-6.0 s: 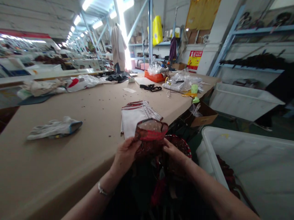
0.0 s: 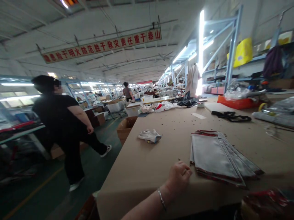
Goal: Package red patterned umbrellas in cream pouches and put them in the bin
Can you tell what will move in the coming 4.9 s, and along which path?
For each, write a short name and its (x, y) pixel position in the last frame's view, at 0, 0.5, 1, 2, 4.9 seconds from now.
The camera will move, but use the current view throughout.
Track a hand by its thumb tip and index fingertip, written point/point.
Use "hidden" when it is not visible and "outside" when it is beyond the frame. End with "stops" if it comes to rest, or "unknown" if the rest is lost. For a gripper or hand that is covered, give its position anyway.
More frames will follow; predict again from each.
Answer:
red patterned pouch with pale lining: (212, 156) (212, 156) (212, 156) (211, 162) outside
left hand: (190, 173)/(191, 175) (189, 172)/(191, 176) (191, 169)/(191, 173) (200, 164)/(206, 167) (224, 209)/(235, 217)

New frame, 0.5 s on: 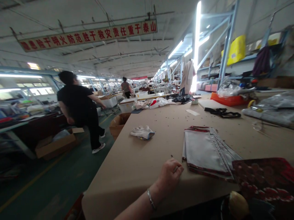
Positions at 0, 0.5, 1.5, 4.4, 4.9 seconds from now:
red patterned pouch with pale lining: (203, 151) (203, 151) (203, 158) (235, 214) (225, 201)
left hand: (181, 168)/(182, 172) (183, 166)/(183, 169) (192, 161)/(197, 163) (213, 203)/(223, 209) (213, 197)/(211, 202)

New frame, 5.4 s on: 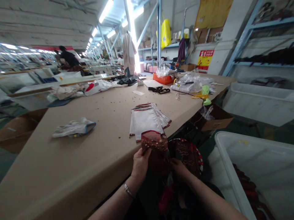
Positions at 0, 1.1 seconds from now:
red patterned pouch with pale lining: (155, 151) (186, 161)
left hand: (152, 148)/(152, 145) (141, 141)/(142, 144)
right hand: (168, 159)/(168, 161) (192, 160)/(194, 157)

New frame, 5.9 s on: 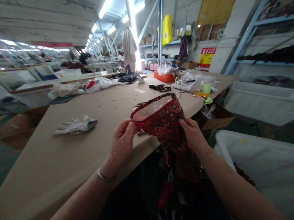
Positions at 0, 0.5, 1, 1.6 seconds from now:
red patterned pouch with pale lining: (163, 122) (192, 99) (186, 161) (186, 160)
left hand: (133, 123)/(137, 123) (142, 136)/(143, 130) (143, 132)/(143, 133) (140, 134)/(142, 135)
right hand: (179, 122)/(175, 122) (194, 100)/(186, 99) (196, 154)/(195, 155) (189, 170)/(189, 167)

